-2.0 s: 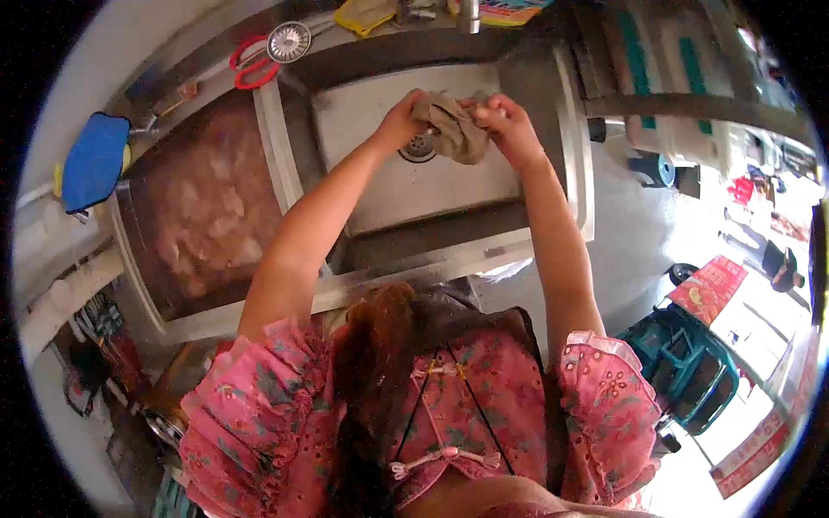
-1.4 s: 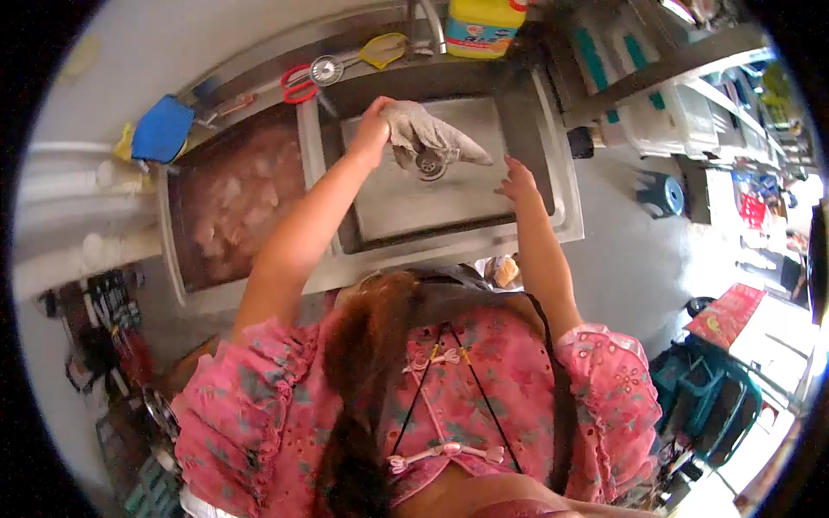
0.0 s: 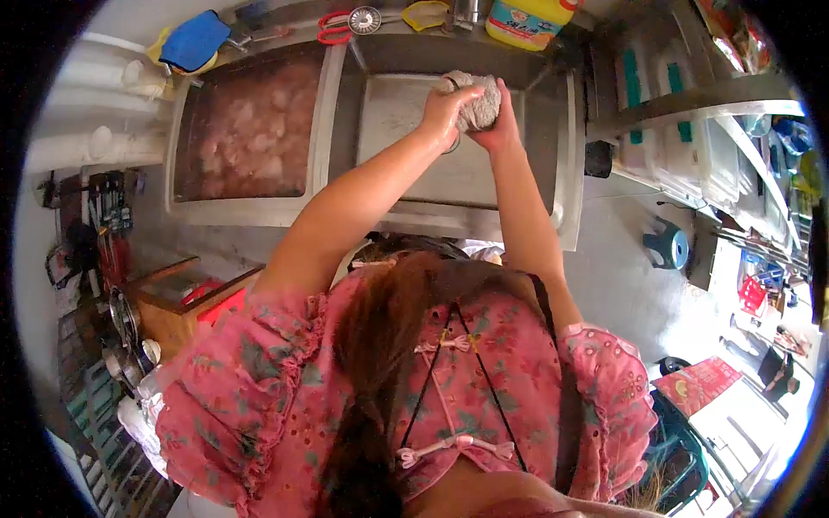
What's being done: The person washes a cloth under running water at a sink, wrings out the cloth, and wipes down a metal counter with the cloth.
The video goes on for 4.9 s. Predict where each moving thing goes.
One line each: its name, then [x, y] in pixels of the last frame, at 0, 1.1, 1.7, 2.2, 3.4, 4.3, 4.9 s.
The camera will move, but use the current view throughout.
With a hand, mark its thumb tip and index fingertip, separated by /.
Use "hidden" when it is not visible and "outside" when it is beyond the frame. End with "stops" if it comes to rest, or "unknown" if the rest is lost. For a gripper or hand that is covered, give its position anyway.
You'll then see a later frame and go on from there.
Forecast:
beige cloth: [475, 101] [467, 84] [474, 117] [480, 145] [492, 455] [505, 489] [536, 427]
left hand: [480, 91]/[473, 81] [495, 89]/[485, 88] [489, 122]/[484, 121] [485, 110]/[476, 118] [507, 443]/[503, 447] [504, 489]/[519, 479] [545, 424]/[552, 419]
right hand: [505, 81]/[473, 78] [430, 114]/[422, 108] [413, 135]/[413, 126] [489, 190]/[486, 179] [474, 462]/[482, 467] [486, 498]/[494, 498] outside

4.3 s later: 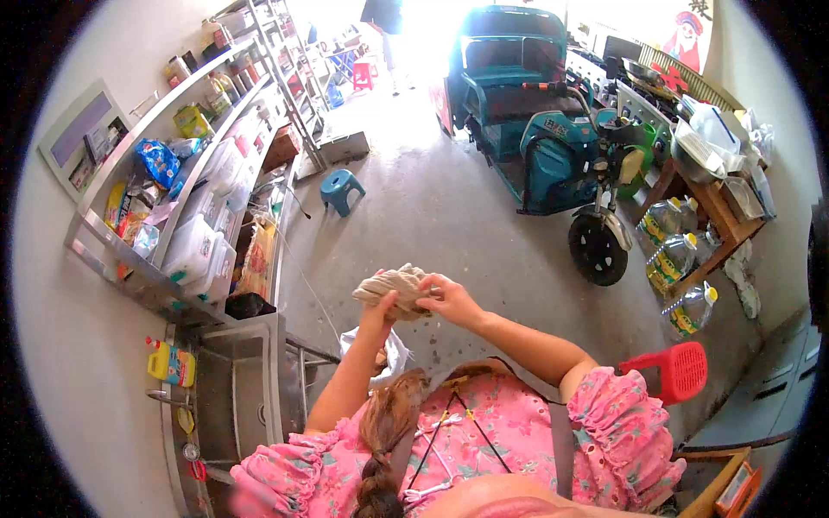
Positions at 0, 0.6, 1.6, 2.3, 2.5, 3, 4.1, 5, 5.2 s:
beige cloth: [395, 290] [318, 306] [330, 284] stops
left hand: [389, 293]/[391, 278] [297, 307]/[306, 298] [311, 283]/[320, 274] [313, 288]/[323, 279] stops
right hand: [422, 302]/[424, 290] [732, 119]/[747, 93] unknown

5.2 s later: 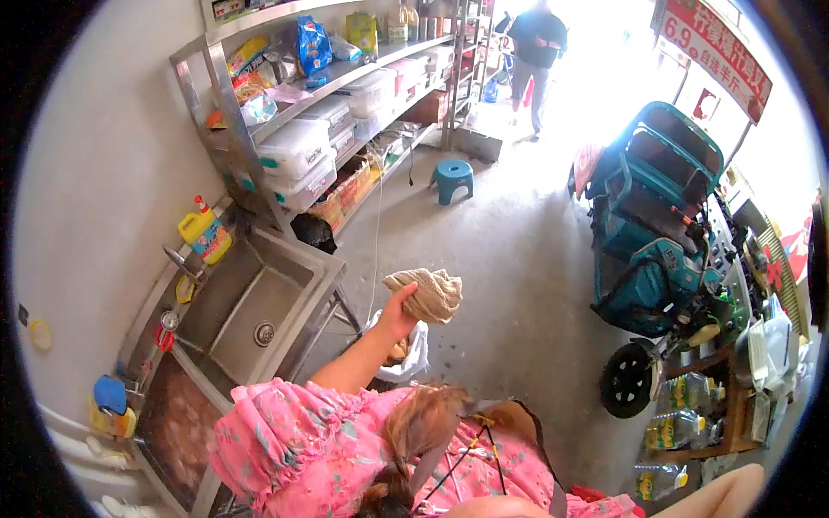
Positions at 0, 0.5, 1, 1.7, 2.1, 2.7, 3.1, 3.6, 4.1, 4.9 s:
beige cloth: [429, 294] [428, 299] [447, 330] [497, 343] [503, 347] [513, 381] [523, 372] [562, 371] [532, 353] [529, 211]
left hand: [412, 284]/[422, 279] [412, 288]/[424, 284] [427, 327]/[443, 317] [440, 308]/[443, 310] [451, 309]/[456, 311] [499, 359]/[510, 334] [481, 351]/[484, 346] [482, 351]/[479, 346] [523, 309]/[525, 316] [488, 184]/[484, 186]

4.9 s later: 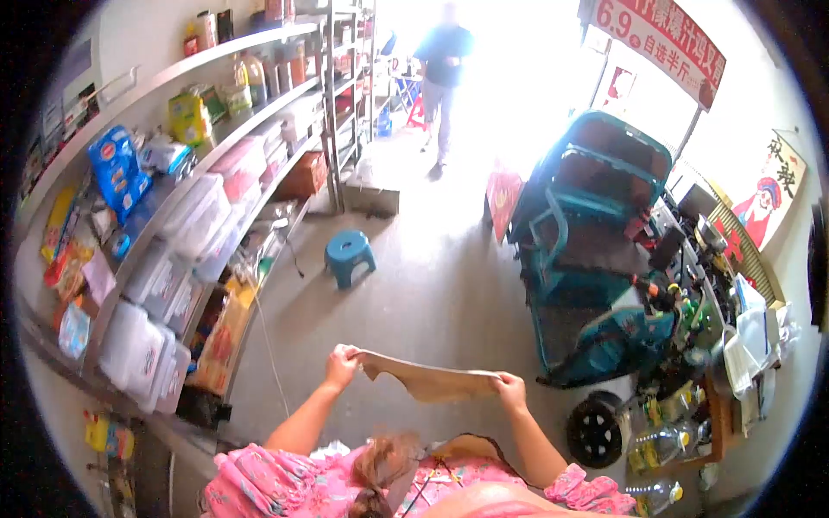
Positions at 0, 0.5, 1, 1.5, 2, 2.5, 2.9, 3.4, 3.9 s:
beige cloth: [429, 379] [478, 214] [468, 185] [490, 132] [514, 121] [522, 142] [519, 133] [542, 135] [533, 124]
left hand: [363, 352]/[359, 352] [423, 166]/[432, 170] [438, 169]/[441, 169] [461, 120]/[461, 119] [505, 106]/[505, 109] [499, 113]/[500, 116] [491, 112]/[492, 113] [499, 111]/[500, 108] [500, 111]/[500, 108]
right hand: [493, 378]/[491, 378] [545, 196]/[525, 198] [493, 183]/[487, 181] [512, 140]/[512, 140] [532, 130]/[536, 130] [522, 146]/[526, 142] [514, 131]/[519, 129] [543, 131]/[549, 131] [521, 116]/[525, 116]

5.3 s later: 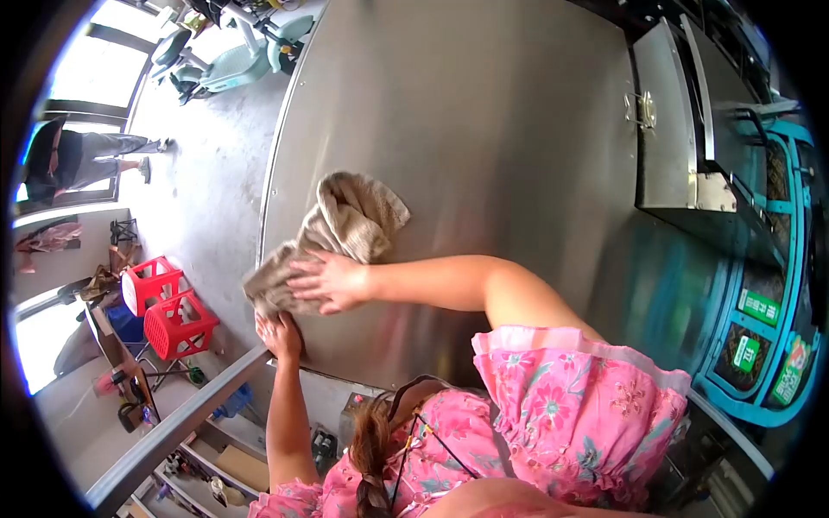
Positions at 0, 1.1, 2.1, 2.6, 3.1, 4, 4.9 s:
beige cloth: [330, 242] [378, 306] [415, 275] [654, 219] [654, 246] [650, 258] [400, 416]
left hand: [281, 306]/[259, 293] [272, 275]/[265, 260] [382, 389]/[376, 371] [505, 316]/[508, 286] [510, 312]/[508, 277] [409, 377]/[390, 370] [413, 406]/[397, 400]
right hand: [324, 312]/[297, 293] [376, 342]/[363, 322] [385, 323]/[371, 303] [646, 220]/[654, 208] [635, 243]/[639, 237] [635, 240]/[639, 234] [407, 423]/[395, 418]

